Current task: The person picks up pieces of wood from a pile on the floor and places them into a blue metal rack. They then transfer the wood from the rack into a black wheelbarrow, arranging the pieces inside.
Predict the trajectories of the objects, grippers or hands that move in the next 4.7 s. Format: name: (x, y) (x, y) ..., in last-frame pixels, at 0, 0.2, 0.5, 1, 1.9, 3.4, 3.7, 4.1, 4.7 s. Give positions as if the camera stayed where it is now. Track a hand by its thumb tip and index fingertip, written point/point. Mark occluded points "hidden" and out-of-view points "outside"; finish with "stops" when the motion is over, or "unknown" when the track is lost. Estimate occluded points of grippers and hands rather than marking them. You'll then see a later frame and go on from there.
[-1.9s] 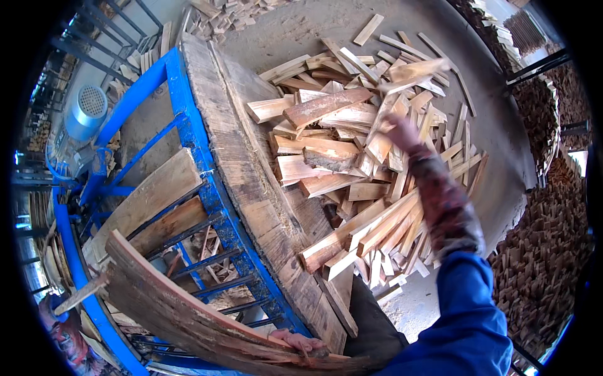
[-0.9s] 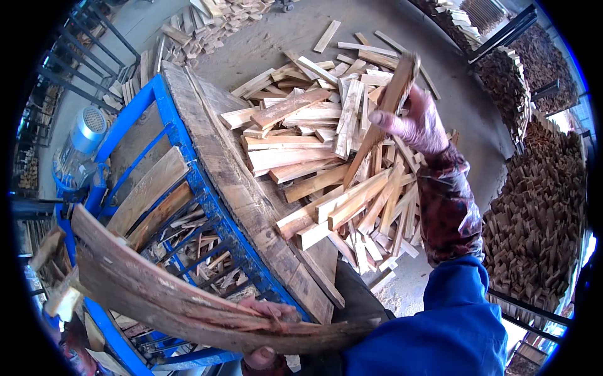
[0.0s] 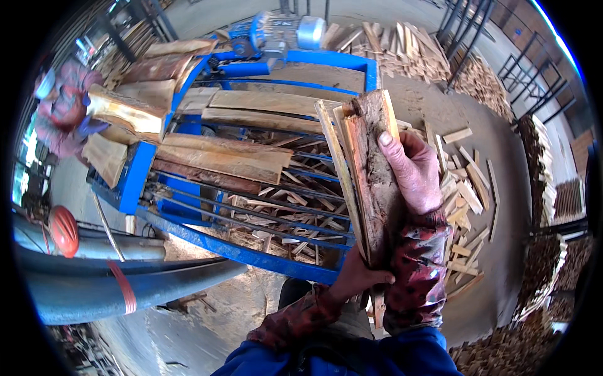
bundle of bark-edged wood slabs: (358, 183) (316, 181) (254, 202) (217, 242) (211, 264) (223, 275) (229, 275) (237, 285) (237, 268)
bark-covered wood offcut: (379, 169) (315, 164) (234, 166) (162, 225) (140, 259) (168, 251) (189, 264) (188, 306) (186, 308)
long reddish bark strip: (205, 177) (205, 177) (205, 177) (205, 177) (195, 180) (222, 204) (221, 217) (225, 258) (199, 281)
left hand: (394, 273)/(383, 239) (368, 261)/(364, 245) (318, 275)/(314, 259) (254, 287)/(254, 256) (228, 289)/(230, 273) (218, 288)/(230, 260) (229, 292)/(239, 256) (235, 309)/(247, 270) (243, 329)/(242, 292)
right hand: (384, 136)/(382, 149) (316, 156)/(331, 156) (267, 215)/(273, 181) (278, 310)/(272, 278) (257, 193)/(273, 176) (331, 247)/(332, 251) (342, 293)/(336, 292) (361, 308)/(357, 306) (343, 327)/(340, 321)

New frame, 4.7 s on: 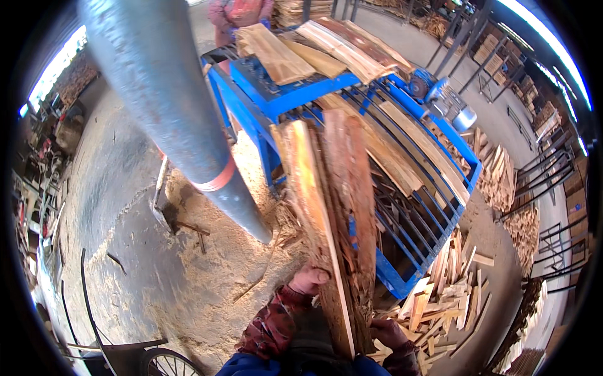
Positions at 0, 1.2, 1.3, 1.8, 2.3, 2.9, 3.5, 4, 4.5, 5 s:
bundle of bark-edged wood slabs: (320, 230) (187, 304) (177, 307) (151, 316) (135, 330) (135, 375) outside (115, 370) (115, 370) hidden
bark-covered wood offcut: (314, 226) (177, 309) (171, 315) (148, 324) (133, 337) outside outside hidden hidden hidden
long reddish bark strip: (356, 211) (159, 293) (150, 291) (117, 297) (101, 317) (106, 371) hidden hidden hidden hidden
left hand: (323, 280)/(337, 249) (225, 343)/(207, 312) (213, 345)/(195, 316) (161, 349)/(155, 321) (134, 341)/(135, 327) outside/(133, 370) outside (116, 372)/(122, 372) outside (144, 344)/(148, 342)
right hand: (367, 331)/(364, 326) (297, 331)/(282, 325) (278, 333)/(271, 325) (238, 343)/(229, 329) (188, 337)/(175, 319) (150, 369)/(148, 355) outside (125, 375)/(121, 371) (148, 362)/(150, 358) (222, 332)/(229, 332)

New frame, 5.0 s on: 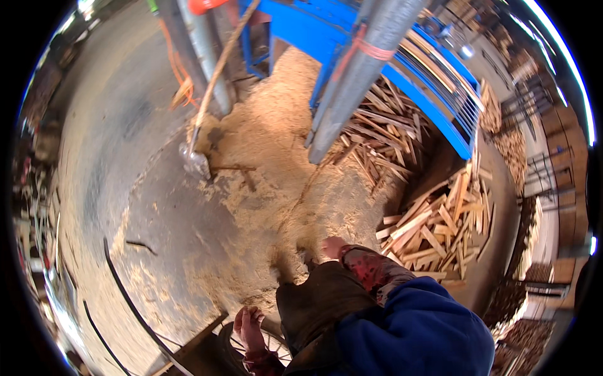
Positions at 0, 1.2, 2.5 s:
left hand: (245, 311)/(247, 307) (355, 188)/(356, 189) (418, 161)/(416, 163)
right hand: (321, 253)/(326, 251) (395, 224)/(393, 226) (425, 217)/(421, 221)

